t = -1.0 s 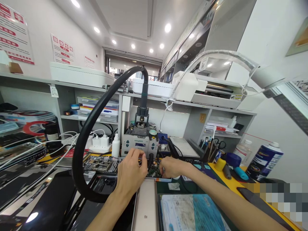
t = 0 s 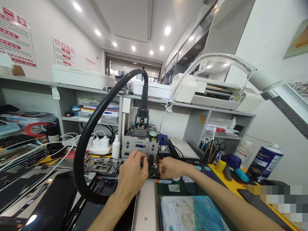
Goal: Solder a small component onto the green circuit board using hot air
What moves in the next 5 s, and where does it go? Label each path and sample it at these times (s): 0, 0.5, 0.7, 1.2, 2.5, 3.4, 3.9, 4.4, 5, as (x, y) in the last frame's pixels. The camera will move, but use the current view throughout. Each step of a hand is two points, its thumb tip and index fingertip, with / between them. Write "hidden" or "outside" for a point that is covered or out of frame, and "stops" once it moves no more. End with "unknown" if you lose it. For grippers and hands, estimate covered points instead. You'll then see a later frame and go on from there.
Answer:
small circuit board: hidden hidden (161, 172) (183, 187) (184, 188) (184, 186) (183, 185) (184, 188) (186, 189)
left hand: (144, 158)/(145, 159) (146, 165)/(151, 165) (157, 176)/(160, 166) (175, 192)/(180, 184) (182, 190)/(179, 191) (184, 185)/(182, 183) (181, 181)/(183, 192) (180, 180)/(182, 199) (183, 184)/(182, 200)
right hand: (159, 180)/(158, 177) (159, 174)/(159, 174) (166, 171)/(169, 175) (191, 193)/(188, 185) (186, 195)/(182, 184) (187, 191)/(181, 184) (187, 186)/(181, 184) (188, 186)/(188, 199) (187, 183)/(187, 198)

